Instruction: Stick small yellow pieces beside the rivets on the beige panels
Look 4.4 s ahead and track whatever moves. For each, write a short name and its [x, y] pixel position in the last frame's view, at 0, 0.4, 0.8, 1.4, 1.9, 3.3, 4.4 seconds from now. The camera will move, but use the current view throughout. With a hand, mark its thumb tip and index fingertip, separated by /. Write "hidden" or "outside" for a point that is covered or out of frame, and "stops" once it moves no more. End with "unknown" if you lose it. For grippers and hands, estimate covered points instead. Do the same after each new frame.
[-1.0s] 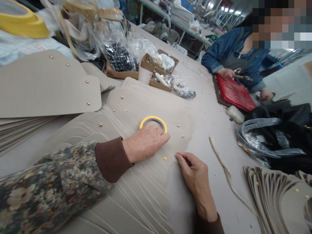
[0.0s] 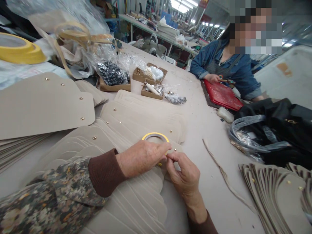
thin yellow tape roll: [156, 142] [157, 141] [150, 136] [148, 135] [147, 135] [147, 131] [138, 133]
left hand: [166, 157]/[168, 152] [166, 156]/[163, 160] [156, 148]/[157, 151] [156, 147]/[156, 151] [154, 145]/[155, 149] [157, 141]/[157, 145] [145, 145]/[146, 148]
right hand: [172, 158]/[167, 159] [172, 155]/[171, 157] [178, 150]/[177, 154] [175, 149]/[177, 147] [174, 151]/[172, 153] [166, 139]/[165, 141] [163, 152]/[163, 155]

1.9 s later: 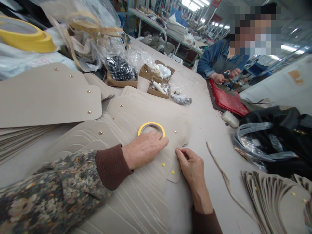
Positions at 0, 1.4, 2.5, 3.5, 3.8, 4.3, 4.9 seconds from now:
thin yellow tape roll: [152, 134] [153, 130] [143, 131] [157, 126] [159, 131] [155, 129] [155, 126]
left hand: [159, 145]/[160, 149] [163, 141]/[162, 145] [149, 144]/[150, 147] [163, 139]/[168, 141] [172, 146]/[176, 138] [164, 141]/[164, 144] [165, 140]/[164, 144]
right hand: [178, 152]/[175, 154] [172, 139]/[170, 142] [167, 153]/[166, 156] [167, 153]/[166, 161] [178, 147]/[176, 141] [174, 145]/[170, 143] [173, 140]/[171, 140]

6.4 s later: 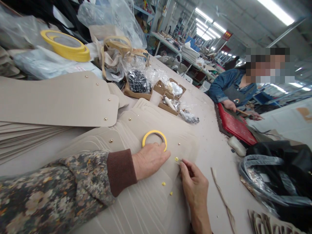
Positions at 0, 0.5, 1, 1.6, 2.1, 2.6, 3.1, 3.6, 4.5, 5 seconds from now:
thin yellow tape roll: [155, 143] [154, 142] [155, 143] [155, 141] [162, 142] [163, 144] [162, 144] [160, 140] [159, 143] [162, 141]
left hand: [161, 155]/[162, 159] [162, 156]/[162, 159] [162, 155]/[162, 159] [161, 153]/[163, 157] [170, 158]/[182, 151] [172, 163]/[179, 155] [169, 159]/[167, 161] [165, 155]/[165, 157] [164, 157]/[166, 160] [172, 160]/[176, 151]
right hand: [183, 164]/[182, 161] [178, 161]/[177, 165] [177, 158]/[176, 163] [177, 158]/[175, 158] [180, 163]/[177, 158] [177, 164]/[174, 160] [177, 161]/[174, 162] [178, 152]/[176, 156] [177, 153]/[174, 153] [177, 161]/[174, 156]

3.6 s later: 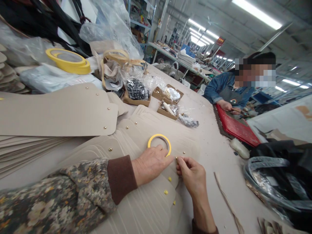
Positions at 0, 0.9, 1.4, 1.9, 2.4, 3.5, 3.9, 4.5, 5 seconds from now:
thin yellow tape roll: [159, 146] [159, 149] [161, 147] [160, 150] [159, 156] [158, 159] [163, 151] [166, 156] [170, 160]
left hand: [165, 161]/[165, 163] [164, 163]/[167, 166] [172, 166]/[175, 157] [169, 165]/[168, 166] [166, 173]/[165, 175] [162, 177]/[164, 180] [172, 167]/[173, 168] [172, 174]/[177, 168] [176, 171]/[175, 174]
right hand: [178, 157]/[176, 161] [177, 159]/[175, 159] [178, 167]/[174, 162] [175, 165]/[173, 167] [175, 178]/[174, 183] [172, 183]/[168, 183] [171, 181]/[170, 196] [181, 174]/[176, 173] [185, 168]/[182, 172]

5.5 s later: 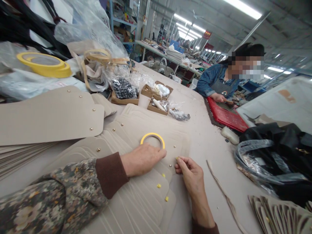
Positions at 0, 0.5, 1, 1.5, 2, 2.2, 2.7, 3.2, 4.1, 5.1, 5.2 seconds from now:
small yellow tape piece: [177, 159] [168, 165] [169, 165] hidden hidden hidden hidden hidden hidden hidden hidden
small yellow tape piece: hidden hidden hidden hidden hidden hidden [176, 156] [170, 158] [171, 160] hidden hidden
left hand: [157, 156]/[159, 159] [154, 160]/[157, 163] [154, 160]/[157, 163] [161, 159]/[167, 159] [161, 163]/[168, 157] [162, 160]/[164, 161] [157, 154]/[158, 158] [157, 156]/[158, 158] [156, 155]/[157, 158] [163, 159]/[168, 152] [163, 160]/[168, 150]
right hand: [178, 158]/[176, 161] [169, 165]/[169, 171] [172, 168]/[171, 170] [171, 167]/[170, 178] [170, 162]/[165, 161] [171, 161]/[167, 161] [175, 155]/[175, 157] [171, 157]/[171, 162] [173, 159]/[176, 159] [169, 162]/[167, 155] [168, 161]/[165, 155]

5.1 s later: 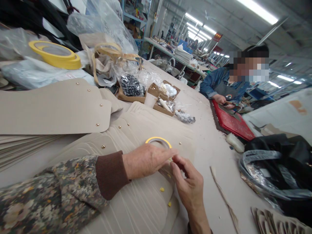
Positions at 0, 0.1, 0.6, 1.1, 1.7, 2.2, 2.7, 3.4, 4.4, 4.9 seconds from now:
small yellow tape piece: hidden [170, 159] [172, 160] [174, 161] [167, 163] [167, 165] hidden hidden hidden hidden
left hand: [168, 163]/[174, 156] [168, 164]/[174, 154] [165, 161]/[165, 163] [163, 157]/[163, 159] [163, 159]/[162, 161] [162, 158]/[161, 160] [160, 159]/[166, 162] [165, 161]/[168, 159] [161, 157]/[161, 159] [161, 156]/[161, 158]
right hand: [175, 166]/[173, 158] [173, 165]/[171, 159] [172, 164]/[170, 164] [175, 162]/[174, 165] [169, 164]/[167, 168] [171, 169]/[168, 168] [167, 169]/[166, 179] [173, 164]/[169, 163] [173, 153]/[173, 161] [172, 154]/[172, 159]

